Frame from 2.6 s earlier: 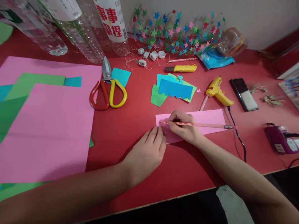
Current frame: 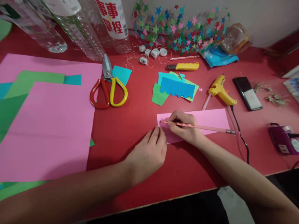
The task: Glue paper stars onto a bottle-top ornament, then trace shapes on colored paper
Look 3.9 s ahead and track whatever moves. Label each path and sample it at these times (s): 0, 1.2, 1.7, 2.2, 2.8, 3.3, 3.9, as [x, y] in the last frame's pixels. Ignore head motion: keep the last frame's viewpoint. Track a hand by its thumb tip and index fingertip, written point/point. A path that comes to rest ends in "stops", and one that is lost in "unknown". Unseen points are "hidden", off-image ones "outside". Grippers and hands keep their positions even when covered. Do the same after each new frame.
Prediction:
pink pencil: [202, 128] [208, 131] [203, 133] [203, 127] [204, 127] [204, 127] [210, 124]
left hand: [159, 145]/[164, 135] [158, 144]/[164, 135] [159, 144]/[165, 134] [159, 144]/[164, 135] [159, 144]/[164, 135] [159, 144]/[164, 135] [161, 136]/[161, 117]
right hand: [170, 123]/[171, 125] [174, 123]/[176, 125] [169, 127]/[172, 130] [171, 124]/[173, 126] [171, 124]/[174, 127] [170, 124]/[173, 127] [176, 125]/[177, 125]

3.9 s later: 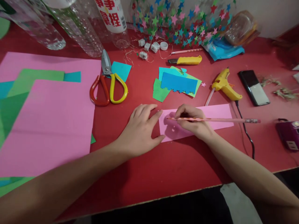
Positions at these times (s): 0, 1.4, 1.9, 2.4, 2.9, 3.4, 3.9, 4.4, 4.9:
pink pencil: [213, 119] [211, 125] [216, 124] [216, 124] [209, 130] [214, 132] [219, 131] [214, 136] [213, 121]
right hand: [177, 122]/[179, 121] [174, 123]/[176, 126] [177, 126]/[180, 129] [177, 128]/[180, 131] [172, 128]/[174, 132] [175, 127]/[177, 130] [178, 127]/[181, 129] [174, 131]/[176, 135] [176, 121]/[178, 126]

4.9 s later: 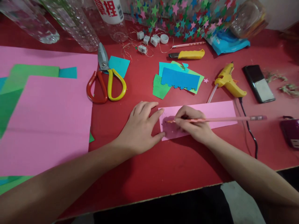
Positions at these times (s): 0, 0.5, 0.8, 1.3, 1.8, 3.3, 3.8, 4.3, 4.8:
pink pencil: [216, 119] [222, 128] [219, 128] [215, 127] [216, 128] [218, 133] [221, 134] [218, 135] [218, 131]
right hand: [177, 119]/[179, 124] [178, 125]/[177, 125] [178, 128]/[179, 131] [175, 129]/[177, 132] [176, 125]/[179, 127] [176, 128]/[177, 131] [178, 128]/[180, 131] [176, 131]/[178, 135] [175, 130]/[178, 134]

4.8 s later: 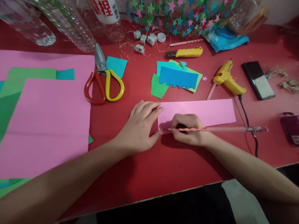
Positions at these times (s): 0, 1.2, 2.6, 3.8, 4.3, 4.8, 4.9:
pink pencil: [217, 129] [209, 136] [231, 90] [219, 127] [218, 126] stops
pink paper strip: [196, 115] [196, 115] [200, 128] [194, 126] stops
left hand: [160, 129]/[164, 110] [163, 129]/[165, 111] [168, 139]/[172, 112] [159, 125]/[163, 118] stops
right hand: [174, 129]/[177, 133] [181, 111]/[176, 109] [189, 105]/[193, 111] [178, 122]/[179, 124] [176, 120]/[180, 124] stops

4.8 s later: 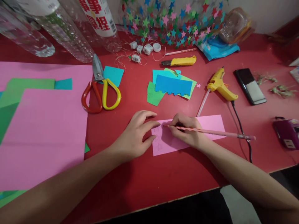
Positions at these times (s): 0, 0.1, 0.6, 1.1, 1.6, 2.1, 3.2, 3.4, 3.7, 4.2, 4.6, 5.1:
pink pencil: [210, 132] [209, 132] [210, 134] [215, 136] [208, 137] [215, 138] [219, 130] [214, 134] [211, 134] [210, 137] [212, 138] [218, 139]
right hand: [171, 128]/[174, 130] [171, 126]/[174, 129] [172, 126]/[176, 128] [174, 129]/[178, 131] [170, 129]/[172, 131] [173, 127]/[177, 130] [175, 127]/[178, 129] [173, 135]/[175, 136] [172, 135]/[173, 138] [170, 131]/[174, 134] [172, 132]/[175, 134] [176, 135]/[178, 137]

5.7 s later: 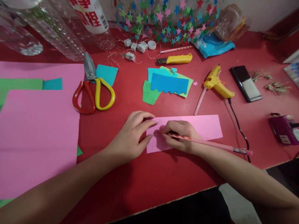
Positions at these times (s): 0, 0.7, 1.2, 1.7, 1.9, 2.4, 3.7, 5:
pink pencil: [206, 142] [211, 144] [208, 144] [211, 145] [210, 144] [205, 140] [211, 145] [211, 154]
left hand: [152, 132]/[158, 124] [151, 133]/[158, 124] [152, 133]/[158, 124] [150, 132]/[157, 121] [151, 138]/[157, 122] stops
right hand: [165, 135]/[166, 138] [170, 134]/[172, 137] [168, 136]/[170, 140] [170, 139]/[169, 141] [169, 139]/[169, 142] [168, 140]/[168, 143] [168, 140]/[169, 143] [169, 142]/[169, 146]

